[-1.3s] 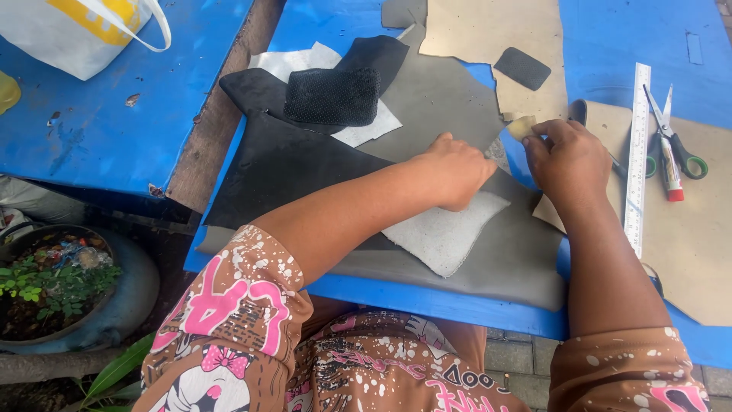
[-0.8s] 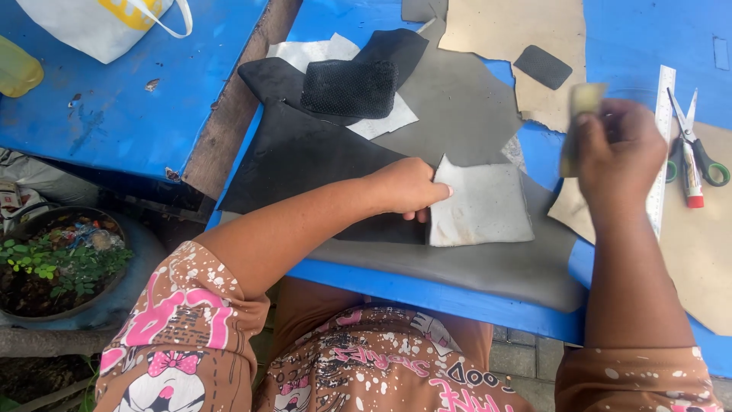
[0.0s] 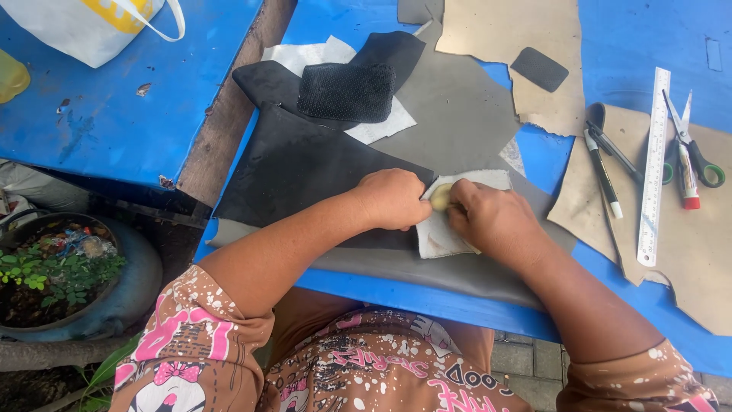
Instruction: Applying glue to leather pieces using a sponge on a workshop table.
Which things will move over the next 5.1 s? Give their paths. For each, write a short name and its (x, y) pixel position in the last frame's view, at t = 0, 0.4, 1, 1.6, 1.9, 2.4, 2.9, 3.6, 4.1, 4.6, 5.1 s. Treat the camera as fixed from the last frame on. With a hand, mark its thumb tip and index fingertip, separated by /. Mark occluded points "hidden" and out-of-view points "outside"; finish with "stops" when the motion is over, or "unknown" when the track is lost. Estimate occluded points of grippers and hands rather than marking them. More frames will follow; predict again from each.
yellow sponge: (441, 198) (556, 148) (464, 177) (469, 149) (548, 143) (404, 164) (429, 228) (467, 234) (539, 116) (515, 135) (479, 132)
black perforated leather piece with pale gray backing: (460, 214) (462, 128) (449, 200) (455, 201) (477, 178) (392, 166) (399, 163) (404, 143) (467, 170) (456, 182) (453, 186)
left hand: (424, 208)/(410, 219) (409, 139)/(427, 117) (427, 220)/(420, 231) (428, 220)/(418, 233) (432, 188)/(449, 182) (386, 131)/(398, 121) (383, 122)/(392, 106) (374, 108)/(386, 78) (449, 187)/(461, 198) (434, 218)/(427, 223) (438, 226)/(425, 233)
right hand: (460, 211)/(462, 205) (571, 142)/(574, 138) (475, 182)/(476, 175) (487, 151)/(487, 152) (561, 128)/(555, 124) (424, 157)/(409, 144) (442, 207)/(427, 225) (492, 209)/(462, 225) (549, 124)/(556, 108) (529, 141)/(533, 137) (500, 136)/(497, 134)

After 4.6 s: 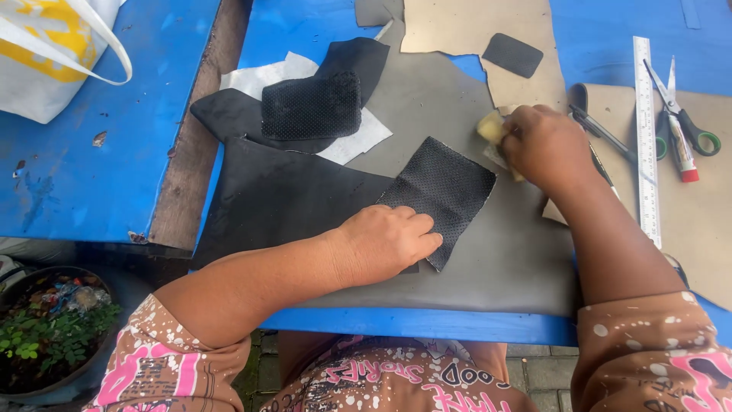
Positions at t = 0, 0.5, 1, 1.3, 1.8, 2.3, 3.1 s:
yellow sponge: (495, 132) (458, 133) (477, 142) (428, 174) (441, 147) (448, 171) (445, 169)
black perforated leather piece with pale gray backing: (440, 197) (438, 202) (437, 203) (424, 227) (415, 227) (395, 223) (369, 219)
left hand: (423, 239)/(417, 245) (429, 247)/(416, 255) (420, 246)/(409, 249) (420, 266)/(410, 244) (404, 202)/(404, 161) (386, 199)/(398, 141) (368, 186)/(392, 139)
right hand: (511, 137)/(515, 132) (480, 136)/(477, 134) (490, 143)/(489, 134) (449, 179)/(441, 162) (458, 156)/(459, 143) (454, 169)/(458, 150) (680, 130)/(667, 130)

